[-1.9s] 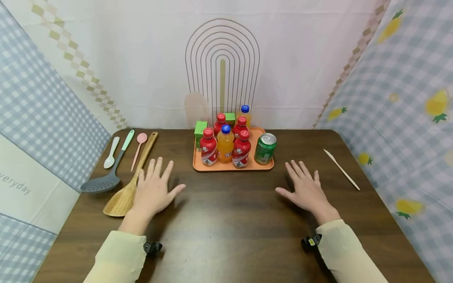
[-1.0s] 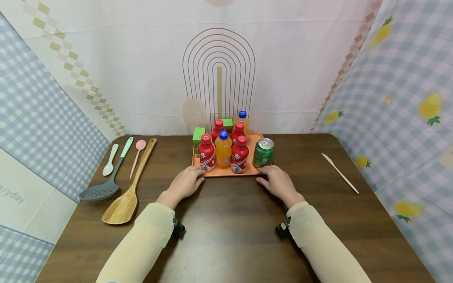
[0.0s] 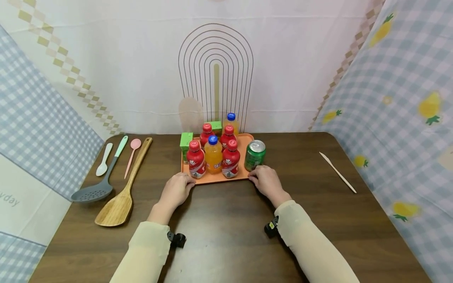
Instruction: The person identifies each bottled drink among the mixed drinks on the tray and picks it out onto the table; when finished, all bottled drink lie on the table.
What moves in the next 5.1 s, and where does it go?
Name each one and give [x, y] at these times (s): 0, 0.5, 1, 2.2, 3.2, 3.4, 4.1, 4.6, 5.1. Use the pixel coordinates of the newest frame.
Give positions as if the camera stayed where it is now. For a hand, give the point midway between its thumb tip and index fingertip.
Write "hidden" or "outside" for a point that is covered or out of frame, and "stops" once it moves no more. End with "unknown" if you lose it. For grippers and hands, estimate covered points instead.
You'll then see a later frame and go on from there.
orange tray: [222, 161] [213, 163] [206, 162] [201, 160] stops
red drink bottle: [231, 160] [231, 160] [231, 160] [231, 160] [231, 160] [231, 160] [203, 162] [210, 160] [262, 164]
left hand: [197, 184] [190, 188] [185, 188] stops
right hand: [250, 177] [244, 178] [238, 174] [234, 171] [223, 147] [217, 141] [212, 142] [225, 138] [276, 144]

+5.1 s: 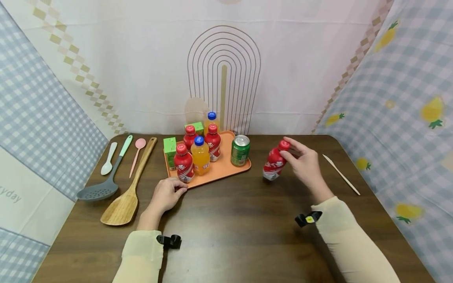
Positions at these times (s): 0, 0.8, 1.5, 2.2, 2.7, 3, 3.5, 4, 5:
red drink bottle: [276, 161] [296, 157] stops
right hand: [283, 145] [304, 142] [303, 141] [303, 141] [303, 141] [303, 142] [303, 141] [304, 140] [250, 132]

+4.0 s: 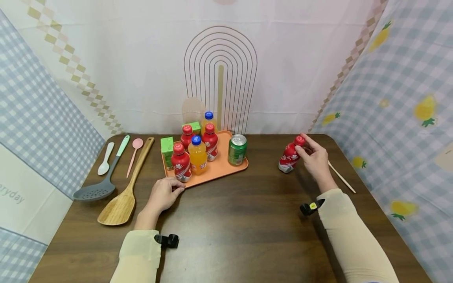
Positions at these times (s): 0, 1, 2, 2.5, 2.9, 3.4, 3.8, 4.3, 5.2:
orange soda bottle with blue cap: [197, 156] [197, 156] [198, 157] [198, 157] [200, 158] [217, 165] [244, 168] [270, 159] [275, 158]
right hand: [300, 139] [247, 131] [195, 140] [195, 140] [198, 141] [219, 148] [249, 151] [276, 143] [280, 143]

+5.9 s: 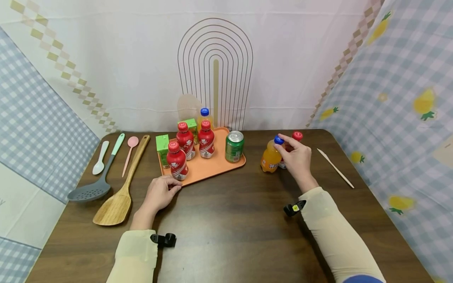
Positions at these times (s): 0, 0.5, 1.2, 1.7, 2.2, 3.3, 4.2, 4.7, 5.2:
red drink bottle: [177, 161] [177, 161] [177, 161] [177, 161] [177, 161] [177, 161] [177, 162] [179, 163] [202, 161]
right hand: [278, 139] [278, 140] [278, 140] [288, 133] [303, 122] [184, 144] [173, 147] [175, 147] [203, 144]

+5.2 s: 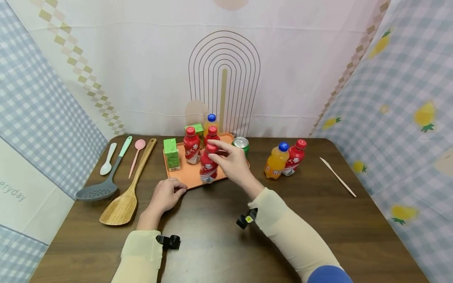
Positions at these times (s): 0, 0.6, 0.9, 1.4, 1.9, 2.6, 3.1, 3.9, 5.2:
red drink bottle: [209, 164] [273, 182] [295, 179] [301, 176] [300, 173] stops
right hand: [211, 148] [280, 167] [303, 164] [310, 161] [309, 159] [309, 157] [309, 157] [310, 157] [320, 147]

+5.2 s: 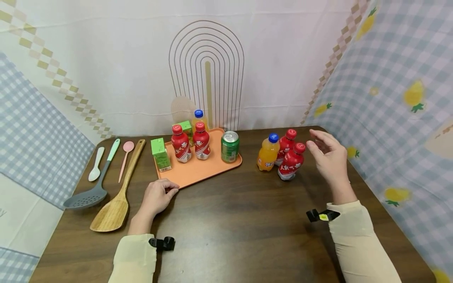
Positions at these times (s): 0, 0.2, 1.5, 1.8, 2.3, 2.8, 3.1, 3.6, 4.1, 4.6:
red drink bottle: [202, 141] [202, 141] [201, 143] [201, 143] [203, 147] [203, 151] [204, 153] [204, 153] [204, 154] [221, 164]
left hand: [180, 189] [180, 188] [190, 184] stops
right hand: [309, 137] [296, 132] [198, 124] [198, 124] [199, 130] [199, 135] [200, 136] [202, 137] [203, 138] [225, 147]

